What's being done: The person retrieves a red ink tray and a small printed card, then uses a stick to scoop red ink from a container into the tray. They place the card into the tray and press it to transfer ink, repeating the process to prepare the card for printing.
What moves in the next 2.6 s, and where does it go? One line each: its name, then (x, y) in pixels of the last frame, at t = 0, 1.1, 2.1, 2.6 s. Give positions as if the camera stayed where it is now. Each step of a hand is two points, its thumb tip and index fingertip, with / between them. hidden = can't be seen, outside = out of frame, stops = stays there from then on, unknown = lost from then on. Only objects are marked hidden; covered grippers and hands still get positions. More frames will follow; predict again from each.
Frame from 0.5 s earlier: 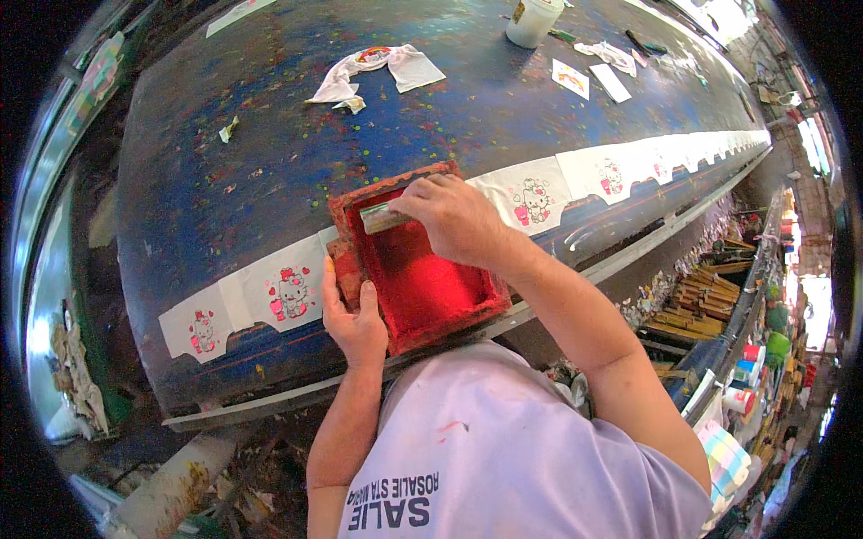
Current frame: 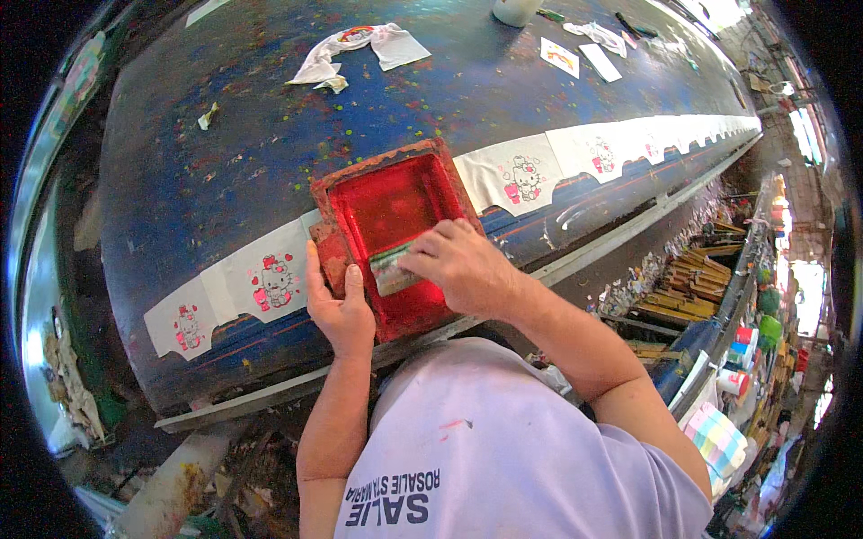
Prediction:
red screen printing frame: (399, 243) (507, 192) (515, 194) (515, 192)
green paint-stained squeegee: (398, 268) (531, 254) (546, 245) (542, 238)
left hand: (353, 267)/(312, 242) (469, 232)/(419, 195) (486, 223)/(437, 189) (485, 224)/(438, 190)
right hand: (432, 275)/(411, 264) (569, 255)/(572, 231) (575, 271)/(576, 247) (565, 253)/(549, 236)

